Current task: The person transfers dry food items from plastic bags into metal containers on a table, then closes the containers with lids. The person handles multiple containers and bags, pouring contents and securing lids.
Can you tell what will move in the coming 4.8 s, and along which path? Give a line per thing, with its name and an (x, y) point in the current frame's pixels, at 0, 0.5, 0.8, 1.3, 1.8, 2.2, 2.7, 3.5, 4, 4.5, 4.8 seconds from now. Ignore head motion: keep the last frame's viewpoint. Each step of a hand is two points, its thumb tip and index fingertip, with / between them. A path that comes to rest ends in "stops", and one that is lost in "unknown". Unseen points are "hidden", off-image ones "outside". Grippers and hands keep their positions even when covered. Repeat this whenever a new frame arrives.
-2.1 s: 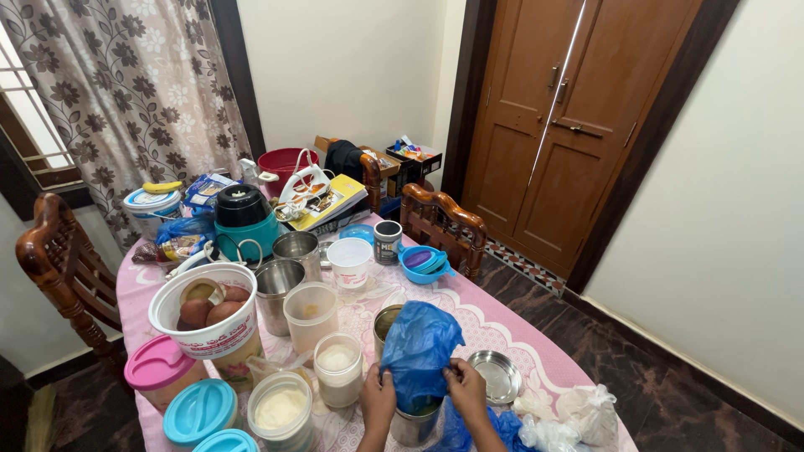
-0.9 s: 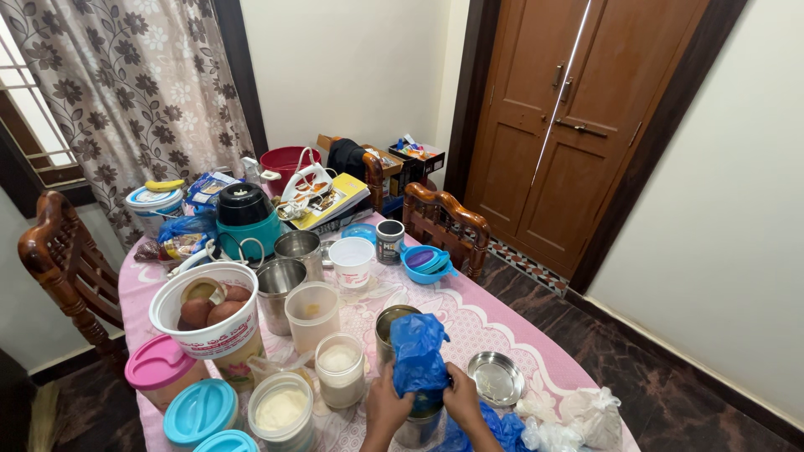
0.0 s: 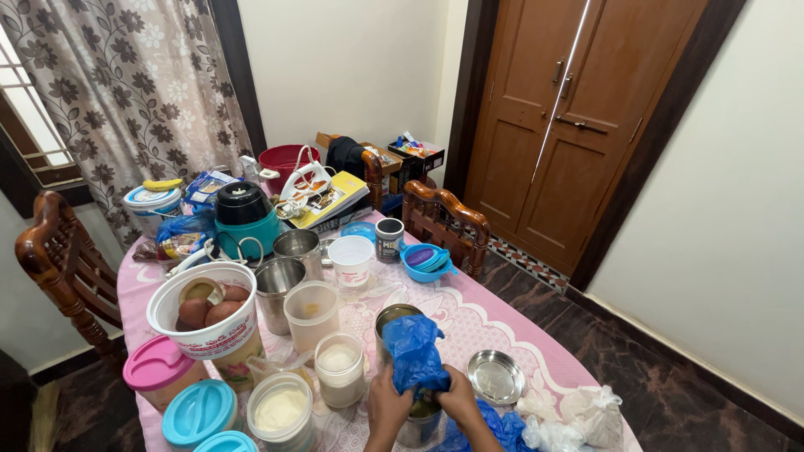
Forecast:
blue plastic bag: (415, 355) (417, 351) (413, 352) (416, 351) (416, 354) (416, 354) (423, 348) (431, 362) (427, 374) (446, 393) (448, 394)
left hand: (412, 387)/(390, 363) (401, 388)/(393, 358) (417, 384)/(393, 355) (404, 388)/(393, 358) (414, 394)/(396, 359) (413, 395)/(391, 356) (431, 406)/(424, 379) (422, 401)/(411, 382) (410, 402)/(418, 351) (414, 408)/(417, 385) (424, 406)/(428, 384)
right hand: (429, 395)/(429, 378) (435, 393)/(430, 377) (425, 383)/(428, 373) (437, 388)/(428, 365) (434, 386)/(429, 361) (436, 386)/(431, 361) (419, 375)/(424, 365) (419, 384)/(418, 380) (433, 391)/(425, 382) (462, 386)/(453, 383) (438, 404)/(447, 353)

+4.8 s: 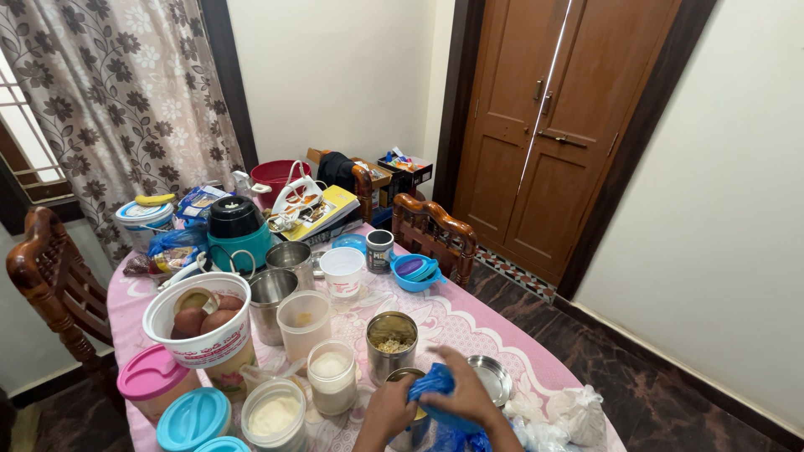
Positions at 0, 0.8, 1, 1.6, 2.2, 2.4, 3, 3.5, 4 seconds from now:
blue plastic bag: (436, 388) (451, 399) (446, 389) (464, 406) (468, 407) (475, 414) (474, 409) (481, 415) (483, 414)
left hand: (414, 400)/(417, 380) (437, 419)/(431, 418) (431, 377)/(441, 381) (471, 416)/(469, 413) (468, 406)/(464, 398) (485, 417)/(476, 403) (476, 402)/(461, 392) (488, 412)/(477, 409) (493, 406)/(496, 409)
right hand: (427, 397)/(434, 349) (476, 386)/(469, 370) (462, 396)/(466, 386) (469, 395)/(466, 388) (473, 398)/(480, 392) (490, 392)/(494, 394) (481, 408)/(491, 402) (498, 414)/(503, 405) (505, 416)/(509, 401)

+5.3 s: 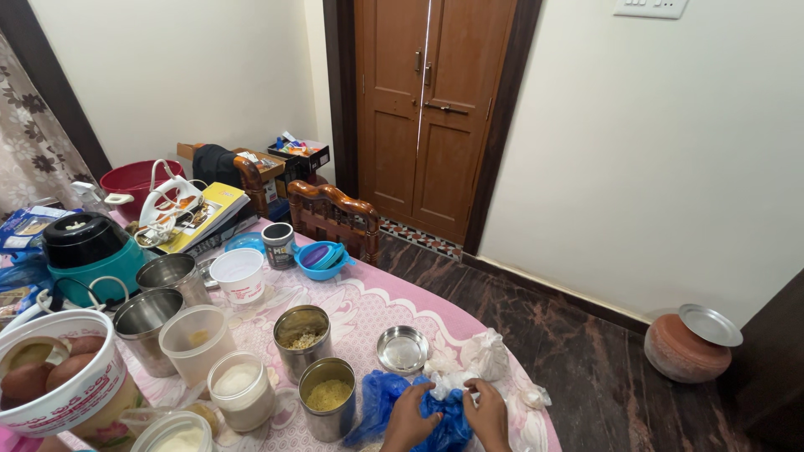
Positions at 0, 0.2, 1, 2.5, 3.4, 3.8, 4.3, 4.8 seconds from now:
clear plastic bag for yellow lentils: (180, 414) (180, 414) (180, 414) (165, 404) (168, 387) (156, 362) (219, 395) outside
left hand: (441, 416)/(432, 385) (436, 411)/(427, 382) (332, 397)/(326, 379) (147, 402)/(144, 395) (138, 382)/(143, 375) (116, 341)/(120, 328) (185, 356)/(185, 348) (240, 434)/(241, 423)
right hand: (466, 392)/(468, 385) (459, 393)/(460, 386) (366, 396)/(365, 391) (186, 401)/(173, 394) (174, 366)/(176, 366) (179, 332)/(179, 328) (242, 345)/(254, 349) (284, 419)/(294, 412)

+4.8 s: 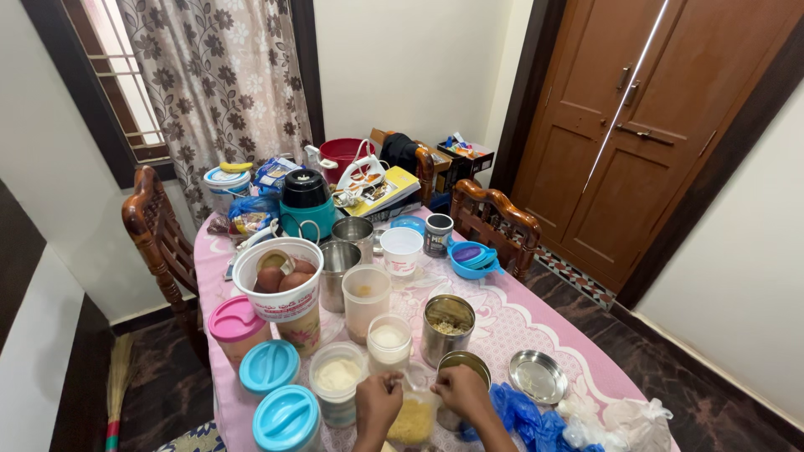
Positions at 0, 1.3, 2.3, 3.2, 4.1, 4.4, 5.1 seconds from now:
clear plastic bag for yellow lentils: (412, 413) (409, 406) (410, 410) (412, 415) (433, 391) (426, 371) (442, 365)
left hand: (398, 385)/(399, 376) (386, 407)/(389, 374) (391, 395)/(397, 370) (408, 391)/(398, 394) (419, 375)/(393, 348) (434, 393)/(419, 356) (439, 378)/(422, 346)
right hand: (432, 390)/(440, 388) (428, 382)/(426, 375) (407, 434)/(416, 366) (417, 382)/(417, 376) (433, 368)/(444, 363) (435, 346)/(441, 346) (466, 349)/(473, 351)

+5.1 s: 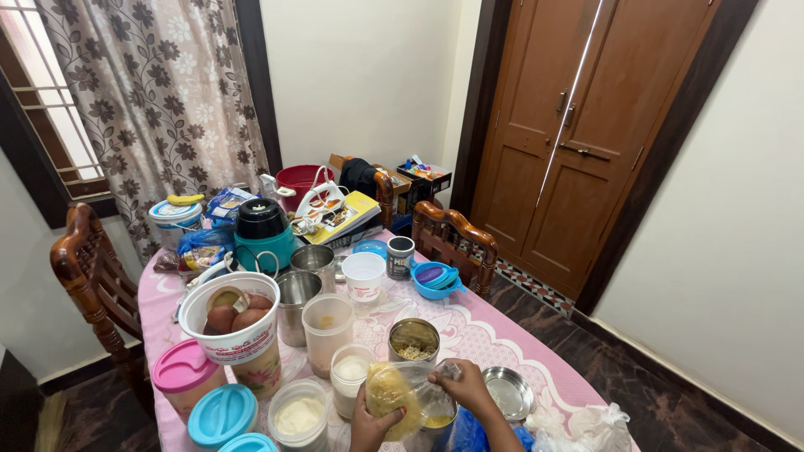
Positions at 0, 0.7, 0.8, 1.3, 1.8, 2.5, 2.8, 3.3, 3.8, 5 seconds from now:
clear plastic bag for yellow lentils: (404, 395) (413, 395) (415, 395) (421, 396) (423, 397) (431, 399) (431, 398) (432, 387) (438, 377) (420, 375)
left hand: (403, 410)/(385, 377) (412, 399)/(391, 371) (414, 401)/(392, 374) (423, 404)/(399, 369) (428, 410)/(412, 370) (410, 399)/(405, 386) (407, 387)/(404, 389) (412, 377)/(410, 379) (415, 400)/(407, 377) (412, 378)/(419, 378)
right hand: (428, 376)/(436, 378) (439, 385)/(444, 386) (440, 389)/(445, 384) (433, 383)/(429, 365) (431, 382)/(437, 378) (451, 367)/(454, 367) (457, 366)/(459, 366) (432, 419)/(444, 370) (445, 382)/(447, 393) (423, 415)/(438, 368)

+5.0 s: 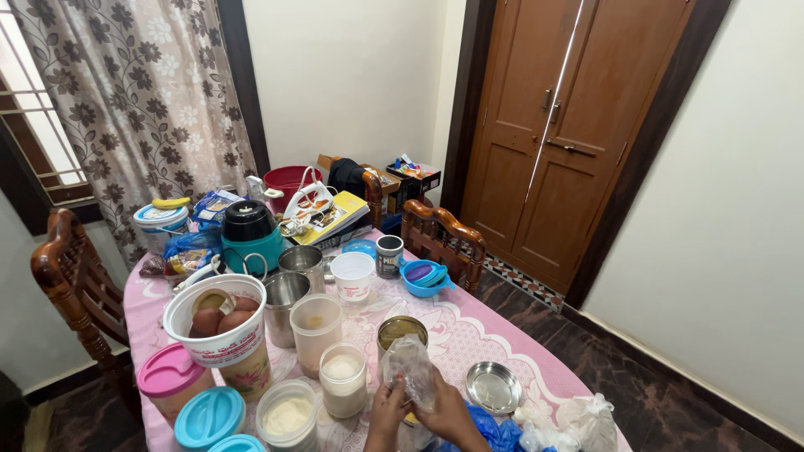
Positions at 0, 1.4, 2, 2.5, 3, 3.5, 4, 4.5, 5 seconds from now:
clear plastic bag for yellow lentils: (408, 370) (509, 419) (534, 443) (540, 448) outside outside (524, 442) (519, 437) (521, 436)
left hand: (401, 373)/(408, 373) outside/(511, 419) outside/(545, 436) outside/(539, 448) outside outside/(527, 450) outside/(481, 429) (454, 436)/(464, 420) (462, 424)/(471, 412)
right hand: (411, 409)/(426, 363) (503, 425)/(511, 402) outside/(546, 420) outside/(540, 435) outside/(534, 441) outside/(540, 441) outside/(530, 424) (507, 428)/(527, 407) (514, 421)/(521, 402)

